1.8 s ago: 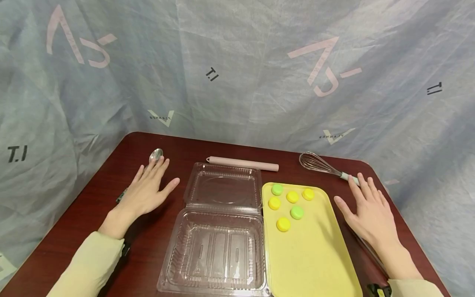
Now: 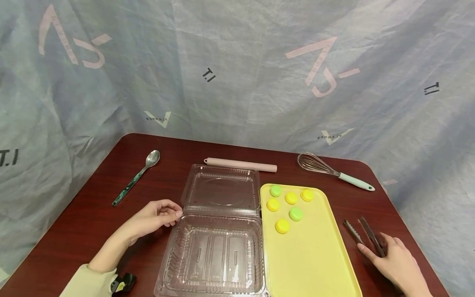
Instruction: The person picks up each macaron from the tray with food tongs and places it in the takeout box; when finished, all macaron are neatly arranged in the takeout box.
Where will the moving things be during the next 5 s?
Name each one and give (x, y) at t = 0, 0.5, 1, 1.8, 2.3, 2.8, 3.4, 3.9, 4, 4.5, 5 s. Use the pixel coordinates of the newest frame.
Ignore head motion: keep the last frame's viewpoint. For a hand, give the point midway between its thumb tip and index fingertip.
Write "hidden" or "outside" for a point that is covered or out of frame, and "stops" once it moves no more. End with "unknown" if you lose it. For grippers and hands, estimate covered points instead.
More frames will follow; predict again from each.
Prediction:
metal food tongs: (370, 243) (370, 242) (369, 241) (371, 234) (371, 223) (361, 208) (345, 203) (332, 201) (330, 201) (327, 200) (326, 200)
right hand: (373, 239) (372, 243) (372, 244) (374, 235) (374, 225) (363, 215) (346, 209) (333, 205) (331, 204) stops

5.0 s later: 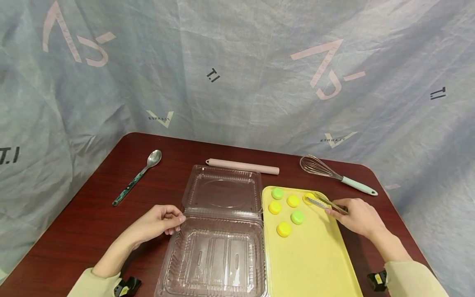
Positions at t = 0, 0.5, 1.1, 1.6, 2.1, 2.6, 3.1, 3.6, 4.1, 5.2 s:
metal food tongs: (331, 205) (331, 205) (325, 199) (304, 200) (284, 203) (257, 213) (241, 223) (229, 232) (223, 238) (222, 240)
yellow macaron: (309, 198) (309, 198) (302, 191) (280, 193) (258, 199) (233, 210) (217, 222) (206, 233) (201, 239) (200, 241)
right hand: (330, 208) (331, 207) (324, 201) (305, 204) (284, 208) (260, 215) (244, 225) (232, 233) (227, 238) (226, 241)

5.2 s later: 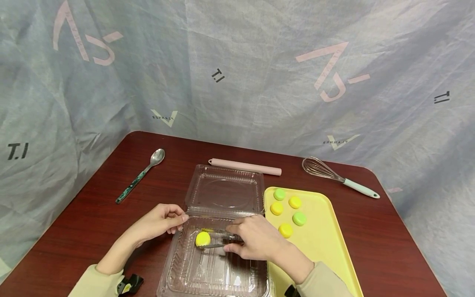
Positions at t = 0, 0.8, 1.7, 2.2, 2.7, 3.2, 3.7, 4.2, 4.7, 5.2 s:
metal food tongs: (224, 239) (227, 236) (263, 210) (293, 196) (308, 195) (315, 200) (316, 205) stops
right hand: (228, 240) (232, 238) (267, 213) (294, 200) (309, 197) (316, 203) (317, 207) stops

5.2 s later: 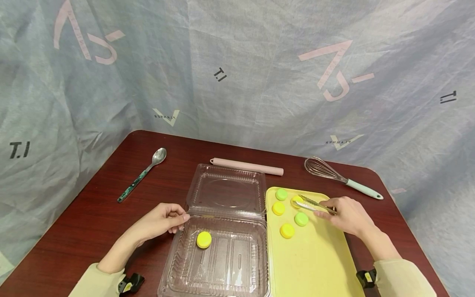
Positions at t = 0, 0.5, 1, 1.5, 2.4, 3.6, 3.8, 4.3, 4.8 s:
metal food tongs: (318, 207) (321, 202) (314, 200) (301, 203) (268, 220) (239, 250) (235, 254) (227, 263) (222, 266)
yellow macaron: (297, 201) (299, 195) (292, 194) (277, 196) (242, 217) (214, 251) (211, 255) (203, 267) (200, 271)
right hand: (319, 209) (322, 205) (316, 204) (304, 205) (270, 223) (243, 252) (240, 257) (230, 264) (227, 268)

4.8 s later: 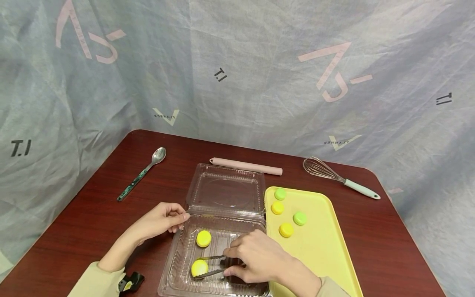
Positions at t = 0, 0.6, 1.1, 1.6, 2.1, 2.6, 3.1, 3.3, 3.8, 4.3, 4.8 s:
metal food tongs: (222, 265) (222, 264) (221, 264) (224, 262) (231, 253) (247, 236) (269, 218) (280, 214) (308, 212) (319, 217) (323, 222)
right hand: (227, 267) (226, 267) (227, 268) (228, 264) (235, 254) (250, 238) (272, 221) (284, 216) (309, 215) (319, 219) (322, 224)

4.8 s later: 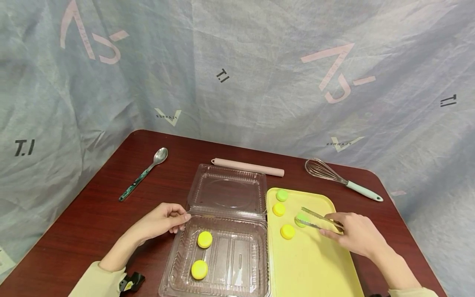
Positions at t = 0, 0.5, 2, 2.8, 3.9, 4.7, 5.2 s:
metal food tongs: (324, 224) (326, 226) (326, 224) (317, 216) (285, 216) (264, 224) (256, 231)
green macaron: (301, 220) (301, 220) (302, 217) (294, 210) (260, 211) (238, 224) (232, 232)
right hand: (324, 226) (326, 229) (327, 228) (320, 219) (288, 219) (266, 227) (258, 233)

